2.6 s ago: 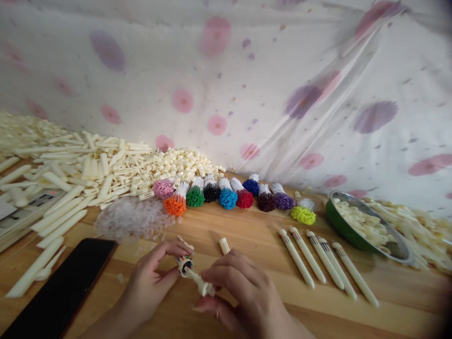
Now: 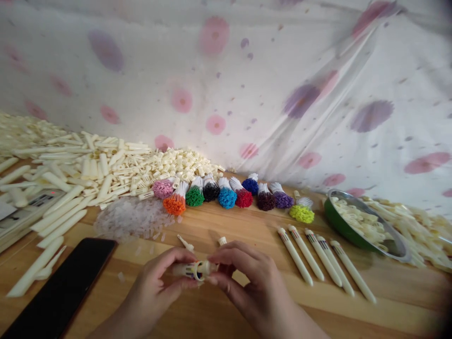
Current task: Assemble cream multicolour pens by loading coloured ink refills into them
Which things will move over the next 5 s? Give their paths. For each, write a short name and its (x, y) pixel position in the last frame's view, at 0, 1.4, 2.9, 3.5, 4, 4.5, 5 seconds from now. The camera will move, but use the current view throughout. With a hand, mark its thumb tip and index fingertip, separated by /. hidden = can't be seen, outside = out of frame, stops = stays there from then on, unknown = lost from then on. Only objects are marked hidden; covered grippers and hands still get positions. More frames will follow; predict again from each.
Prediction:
cream multicolour pen: (186, 270) (187, 274) (187, 273) (192, 282) (193, 286) (190, 284) (190, 276)
cream plunger cap with stem: (206, 269) (210, 276) (211, 273) (215, 283) (214, 285) (208, 284) hidden
left hand: (194, 276)/(196, 264) (195, 280)/(201, 264) (194, 277)/(199, 262) (200, 287)/(202, 275) (203, 297)/(206, 279) (204, 294)/(205, 277) (199, 279)/(201, 267)
right hand: (212, 275)/(207, 266) (217, 276)/(212, 278) (223, 267)/(230, 290) (221, 280)/(233, 317) (220, 283)/(230, 314) (216, 275)/(222, 301) (208, 254)/(222, 281)

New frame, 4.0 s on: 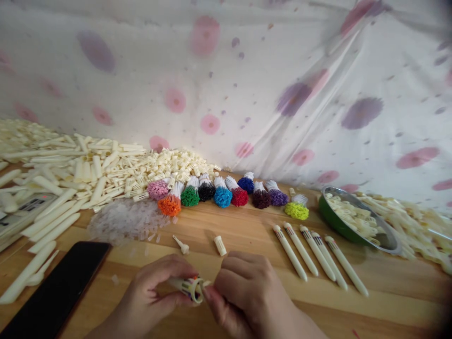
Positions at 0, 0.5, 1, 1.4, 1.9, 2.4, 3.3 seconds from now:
cream multicolour pen: (186, 286) (183, 285) (184, 276) (187, 271) (189, 263) (191, 255) (192, 255)
left hand: (196, 296)/(198, 279) (197, 294)/(198, 277) (192, 279)/(194, 267) (186, 272)/(192, 260) (189, 266)/(196, 232) (172, 254)/(175, 269) (181, 261)/(185, 264)
right hand: (211, 282)/(221, 313) (208, 275)/(214, 300) (201, 253)/(216, 280) (199, 244)/(209, 280) (208, 236)/(220, 263) (214, 228)/(220, 255) (223, 225)/(228, 249)

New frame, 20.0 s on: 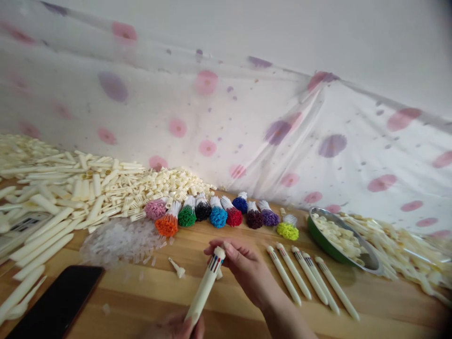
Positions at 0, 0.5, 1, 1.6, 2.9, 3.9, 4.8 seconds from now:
cream multicolour pen: (203, 290) (200, 276) (216, 276) hidden (296, 273) stops
cream plunger cap with stem: (177, 268) (177, 268) (177, 268) (177, 268) (216, 240) (217, 249) (217, 249)
short slotted cream pen section: (219, 274) (219, 274) (219, 274) (219, 274) (210, 270) hidden (112, 261)
right hand: (224, 243)/(211, 242) (219, 245)/(210, 246) (222, 238)/(220, 232) (271, 245)/(271, 244) (216, 241)/(220, 238) (150, 226)/(146, 224) (149, 237)/(148, 221)

